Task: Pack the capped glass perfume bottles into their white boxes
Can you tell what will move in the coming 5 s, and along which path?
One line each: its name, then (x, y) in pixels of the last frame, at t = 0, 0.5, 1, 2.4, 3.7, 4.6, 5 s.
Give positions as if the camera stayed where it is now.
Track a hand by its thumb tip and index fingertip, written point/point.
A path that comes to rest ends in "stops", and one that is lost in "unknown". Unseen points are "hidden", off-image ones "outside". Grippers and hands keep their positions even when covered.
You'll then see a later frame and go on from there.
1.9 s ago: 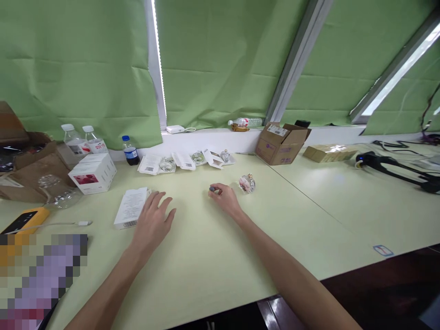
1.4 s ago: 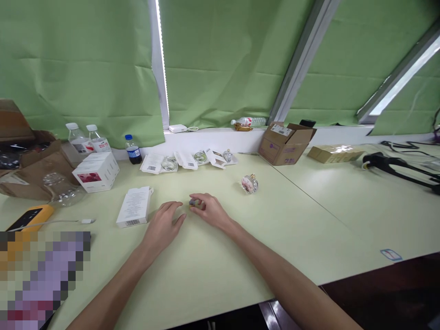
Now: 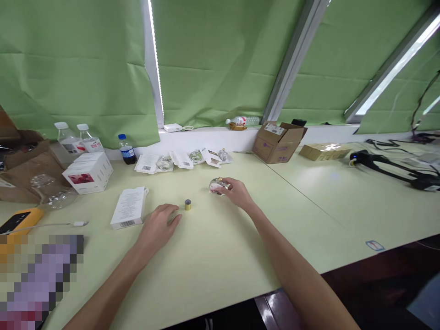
gold perfume cap: (188, 204) (188, 204) (188, 205) (176, 203) (170, 201) stops
round glass perfume bottle: (218, 187) (204, 195) (204, 194) (204, 194) (204, 194) (204, 194) (200, 195)
left hand: (179, 215)/(180, 211) (179, 215)/(180, 209) (189, 209)/(188, 197) (176, 204)/(179, 205) (187, 221)/(178, 231) stops
right hand: (218, 188)/(219, 182) (207, 195)/(203, 187) (216, 183)/(210, 183) (216, 186)/(214, 183) (218, 194)/(219, 199) (213, 185)/(213, 187) (210, 190)/(206, 191)

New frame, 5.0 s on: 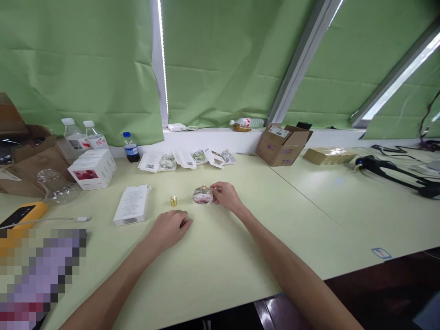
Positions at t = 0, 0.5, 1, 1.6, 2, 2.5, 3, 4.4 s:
round glass perfume bottle: (203, 195) (195, 198) (195, 198) (194, 202) stops
left hand: (190, 220)/(180, 229) (189, 217)/(182, 224) (191, 213)/(188, 197) (190, 207)/(190, 198) stops
right hand: (213, 191)/(209, 191) (207, 189)/(205, 189) (202, 191)/(201, 194) (203, 191)/(201, 192) (205, 186)/(203, 186) (197, 192)/(194, 191) (198, 189)/(196, 190) (198, 194)/(194, 194)

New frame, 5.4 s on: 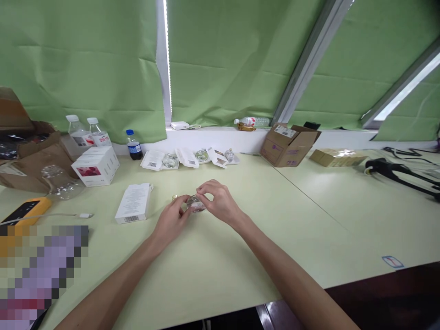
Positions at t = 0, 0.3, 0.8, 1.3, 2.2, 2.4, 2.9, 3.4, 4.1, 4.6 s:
right hand: (200, 194)/(199, 199) (199, 193)/(199, 198) (200, 195)/(201, 200) (200, 193)/(201, 199) (200, 194)/(200, 199) (199, 194)/(200, 197) (201, 193)/(196, 193) (201, 191)/(198, 190) (201, 192)/(197, 191) (198, 193)/(200, 194)

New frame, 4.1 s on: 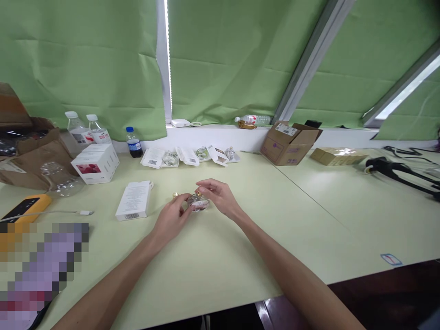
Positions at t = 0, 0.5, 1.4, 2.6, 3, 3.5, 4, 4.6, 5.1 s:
round glass perfume bottle: (198, 203) (198, 203) (197, 203) (198, 204) (197, 202) (197, 201) (194, 197) stops
left hand: (193, 206)/(193, 199) (193, 207)/(193, 199) (192, 206)/(194, 199) (192, 207)/(194, 199) (192, 206)/(192, 198) (175, 195)/(173, 188) (176, 201)/(178, 197) (176, 203)/(177, 191) (176, 197)/(177, 189)
right hand: (201, 190)/(198, 189) (199, 191)/(200, 192) (197, 191)/(200, 194) (198, 192)/(201, 195) (201, 205)/(199, 199) (202, 205)/(199, 198) (199, 200)/(195, 194) (200, 202)/(198, 187) (198, 200)/(196, 194)

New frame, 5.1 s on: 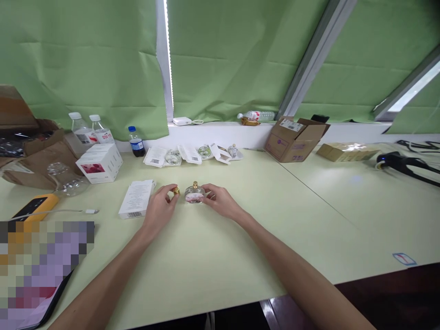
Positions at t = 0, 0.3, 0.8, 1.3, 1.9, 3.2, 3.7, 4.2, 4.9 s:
gold perfume cap: (176, 191) (177, 186) (180, 182) (187, 186) stops
round glass perfume bottle: (195, 194) (193, 196) (188, 200) stops
left hand: (178, 196)/(179, 188) (179, 190)/(176, 180) (183, 188)/(180, 179) (188, 191)/(187, 183) (188, 192)/(187, 183) (189, 194)/(187, 184) (188, 193)/(188, 185) (190, 192)/(189, 186) (189, 194)/(188, 182)
right hand: (201, 199)/(198, 192) (198, 201)/(195, 195) (195, 204)/(191, 200) (195, 203)/(192, 202) (195, 203)/(193, 203) (195, 203)/(195, 204) (195, 203)/(196, 205) (195, 203)/(192, 203) (195, 203)/(191, 203)

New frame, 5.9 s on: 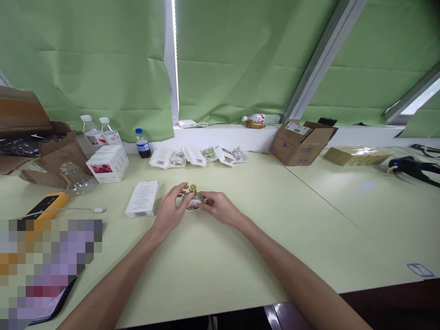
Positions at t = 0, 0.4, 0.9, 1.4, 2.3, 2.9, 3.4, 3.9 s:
gold perfume cap: (192, 190) (209, 181) (214, 176) stops
round glass perfume bottle: (194, 202) (207, 191) (213, 186) (213, 186) (213, 186) (213, 186) hidden hidden
white perfume box: (143, 199) (143, 199) (143, 199) (155, 197) (183, 190) (192, 195) stops
left hand: (191, 195)/(189, 185) (189, 199)/(189, 205) (169, 188)/(167, 187) (162, 197)/(141, 194) (180, 189)/(175, 183) (191, 200)/(187, 188) (183, 197)/(182, 185) (183, 198)/(183, 194)
right hand: (200, 205)/(198, 206) (213, 195)/(212, 195) (221, 190)/(221, 187) (212, 203)/(223, 210) (198, 208)/(196, 196) (200, 205)/(199, 192) (206, 199)/(201, 182) (208, 198)/(201, 193)

